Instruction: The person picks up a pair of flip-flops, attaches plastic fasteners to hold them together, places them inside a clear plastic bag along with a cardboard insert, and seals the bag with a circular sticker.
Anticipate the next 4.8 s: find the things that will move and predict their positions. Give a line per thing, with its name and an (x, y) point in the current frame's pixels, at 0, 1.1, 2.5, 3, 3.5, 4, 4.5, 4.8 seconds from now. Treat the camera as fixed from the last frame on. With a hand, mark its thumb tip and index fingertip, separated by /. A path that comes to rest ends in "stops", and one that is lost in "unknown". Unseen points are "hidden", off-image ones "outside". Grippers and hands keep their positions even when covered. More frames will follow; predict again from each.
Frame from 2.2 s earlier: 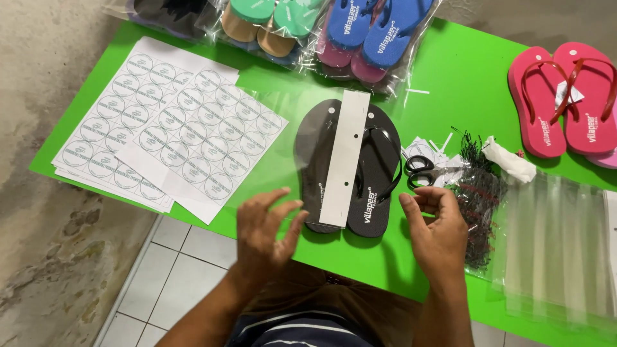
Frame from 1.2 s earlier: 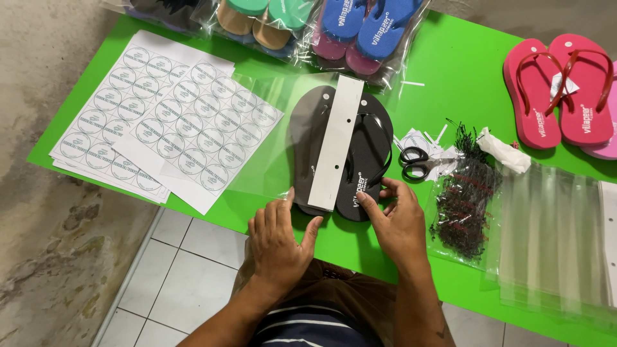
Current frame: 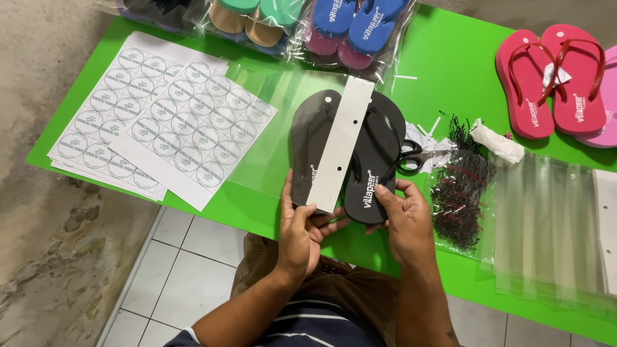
pair of black flip-flops: (347, 156) (364, 170) (418, 234) (420, 243) (431, 243) (444, 248) (486, 248) (475, 246)
clear plastic bag with white header: (301, 137) (295, 139) (359, 177) (310, 137) (287, 146) (295, 161) (302, 166) (300, 167)
left hand: (315, 205)/(294, 174) (348, 210)/(331, 192) (369, 287)/(363, 209) (279, 185)/(240, 146) (270, 174)/(249, 153) (341, 222)/(336, 221) (373, 175)/(368, 164) (370, 182)/(370, 161)
right hand: (381, 189)/(383, 183) (392, 207)/(398, 199) (455, 187)/(444, 189) (454, 198)/(442, 163) (477, 204)/(464, 169) (505, 218)/(500, 181) (561, 248)/(586, 226) (550, 247)/(574, 225)

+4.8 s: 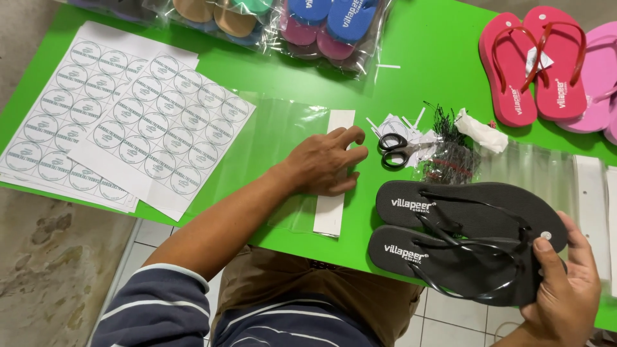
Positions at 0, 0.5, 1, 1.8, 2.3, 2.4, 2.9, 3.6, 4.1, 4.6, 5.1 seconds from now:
pair of black flip-flops: (468, 242) (467, 237) (458, 226) (455, 229) (457, 229) (457, 228) (441, 193) (435, 165) (403, 176) (363, 190) (322, 180)
clear plastic bag with white header: (284, 166) (281, 164) (275, 160) (274, 161) (276, 160) (276, 157) (275, 157) (287, 163) (301, 171) (309, 179) (331, 185)
left hand: (358, 178)/(358, 157) (351, 165)/(356, 145) (346, 160)/(362, 111) (350, 167)/(345, 163) (351, 165)/(347, 160) (344, 165)/(339, 158) (335, 162)/(354, 125) (349, 166)/(367, 126) (377, 176)/(394, 129) (413, 188)/(435, 142) (454, 223)/(491, 203)
right hand: (540, 238)/(562, 215) (540, 233)/(563, 211) (528, 220)/(552, 197) (526, 221)/(551, 198) (527, 225)/(551, 200) (528, 224)/(553, 200) (509, 169)/(513, 148) (491, 134)/(494, 117) (463, 161)/(477, 140) (420, 202)/(422, 182) (378, 199)/(382, 181)

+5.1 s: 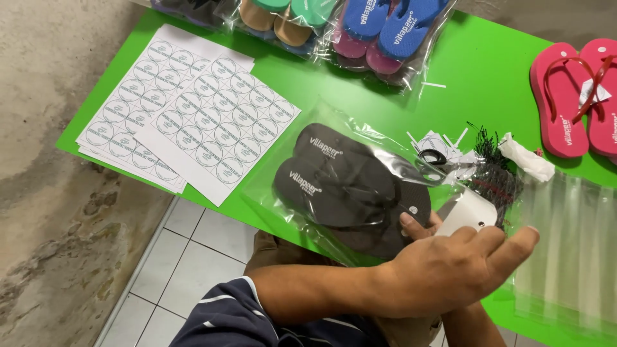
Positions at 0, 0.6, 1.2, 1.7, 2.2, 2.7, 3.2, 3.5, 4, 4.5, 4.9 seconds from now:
pair of black flip-flops: (352, 190) (335, 163) (347, 172) (340, 173) (340, 173) (343, 169) (320, 167) (318, 168) stops
clear plastic bag with white header: (366, 193) (355, 169) (365, 180) (361, 180) (361, 181) (362, 177) (340, 175) (337, 177) stops
left hand: (486, 245)/(528, 230) (449, 242)/(455, 218) (301, 150)/(292, 135) (284, 150)/(277, 133) (280, 137)/(270, 128) (287, 137)/(276, 139) (257, 129)/(251, 140) (260, 130)/(249, 130) (385, 132)/(378, 113) (432, 146)/(446, 134) (432, 143)/(442, 134)
right hand: (406, 215)/(411, 199) (385, 199)/(411, 177) (406, 204)/(409, 203) (379, 226)/(394, 190) (390, 234)/(392, 202) (388, 229)/(398, 194) (372, 224)/(376, 190) (436, 212)/(426, 218) (463, 166)/(460, 154) (460, 176)/(463, 164) (462, 176)/(465, 165)

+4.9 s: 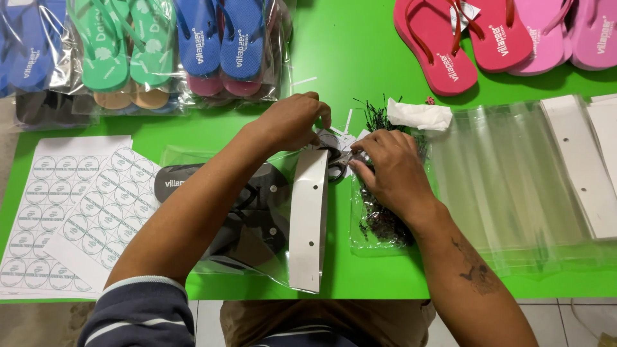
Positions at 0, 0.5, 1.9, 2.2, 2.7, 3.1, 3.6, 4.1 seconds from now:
pair of black flip-flops: (231, 214) (231, 214) (231, 214) (231, 214) (231, 214) (231, 214) (224, 205) (221, 207)
small round-logo paper label: (337, 142) (338, 142) (333, 151) (333, 151) (319, 172) (356, 205) (289, 202) (273, 204)
left hand: (316, 141)/(323, 128) (318, 143)/(323, 130) (323, 148)/(320, 110) (313, 166)/(315, 125) (289, 172)/(295, 127) (179, 195)/(165, 174) (136, 231)/(131, 225) (136, 231)/(131, 225)
right hand: (354, 161)/(355, 148) (354, 161)/(355, 148) (339, 155)/(345, 137) (340, 150)/(342, 160) (321, 171)/(328, 168) (362, 211)/(364, 219) (290, 205)/(297, 212) (269, 204)/(281, 209)

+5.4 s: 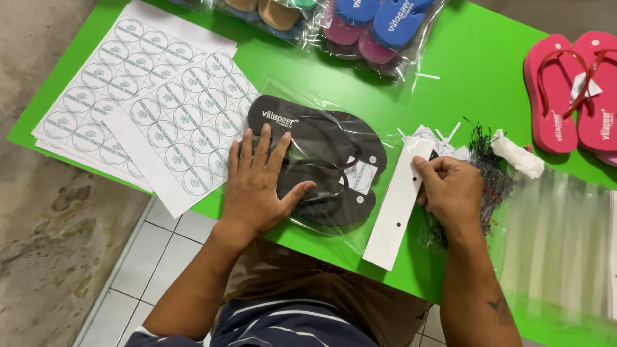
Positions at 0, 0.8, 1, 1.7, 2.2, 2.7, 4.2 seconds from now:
pair of black flip-flops: (313, 164) (317, 168) (317, 168) (328, 165) (326, 162) (364, 176) (497, 63)
clear plastic bag with white header: (330, 172) (334, 170) (333, 175) (341, 168) (339, 165) (378, 160) (504, 50)
small round-logo paper label: (360, 176) (360, 176) (360, 176) (369, 173) (370, 165) (397, 136) outside
left hand: (310, 186)/(286, 134) (372, 125)/(370, 125) (371, 121)/(366, 124) (431, 128)/(424, 131) (429, 115)/(415, 119) (392, 61)/(383, 69) (414, 127)/(404, 81)
right hand: (416, 163)/(418, 177) (432, 146)/(427, 152) (429, 150)/(428, 157) (416, 158)/(432, 150) (402, 235)/(400, 226) (456, 191)/(448, 175) (487, 132)/(499, 118)

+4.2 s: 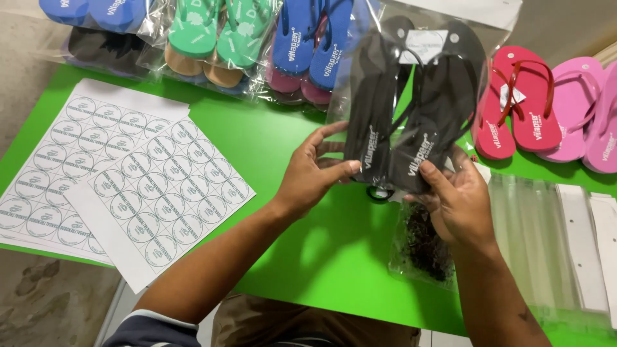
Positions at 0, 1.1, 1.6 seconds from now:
pair of black flip-flops: (413, 106) (226, 9) (227, 15)
clear plastic bag with white header: (419, 92) (227, 14) (228, 20)
left hand: (359, 166)/(345, 124) (187, 20)/(149, 1) (247, 180)/(222, 141)
right hand: (425, 160)/(434, 145) (261, 64)/(289, 37) (299, 190)/(312, 143)

